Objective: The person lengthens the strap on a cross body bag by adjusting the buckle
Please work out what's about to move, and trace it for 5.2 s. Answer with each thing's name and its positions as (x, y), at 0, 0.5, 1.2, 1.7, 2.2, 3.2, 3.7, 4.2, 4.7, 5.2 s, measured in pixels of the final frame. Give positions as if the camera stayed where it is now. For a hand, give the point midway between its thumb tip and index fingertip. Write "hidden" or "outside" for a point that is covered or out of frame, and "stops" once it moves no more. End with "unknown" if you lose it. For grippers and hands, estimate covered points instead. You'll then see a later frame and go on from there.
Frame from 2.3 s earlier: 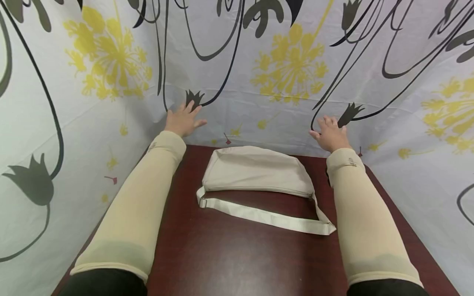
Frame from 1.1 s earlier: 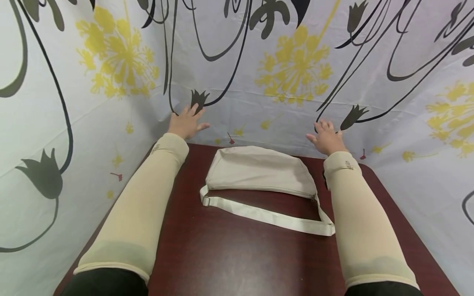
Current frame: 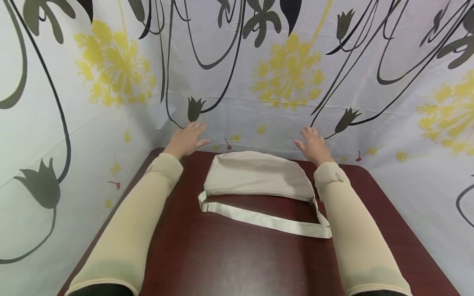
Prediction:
left hand: (211, 134) (219, 173) (219, 207) (218, 206) (213, 200) stops
right hand: (301, 137) (268, 161) (251, 218) (259, 216) (266, 210) (285, 203) (292, 202) (292, 203) (288, 206) (271, 198)

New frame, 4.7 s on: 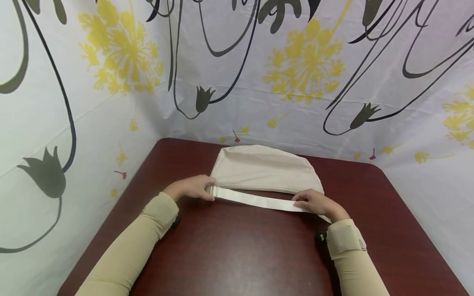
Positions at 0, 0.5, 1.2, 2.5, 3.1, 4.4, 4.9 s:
right hand: (297, 204) (281, 195) (233, 198) (233, 195) (231, 195) (225, 193) (226, 195)

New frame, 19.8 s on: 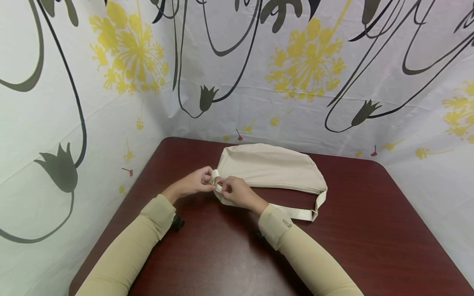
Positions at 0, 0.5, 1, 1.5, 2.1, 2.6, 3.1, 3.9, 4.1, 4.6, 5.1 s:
left hand: (219, 184) (220, 184) (221, 183) (224, 181) (219, 186) (218, 186) (219, 189) (217, 192) stops
right hand: (227, 194) (222, 195) (221, 195) (221, 192) (223, 191) (228, 193) (231, 194) (242, 195) (244, 195) (250, 197) (254, 198)

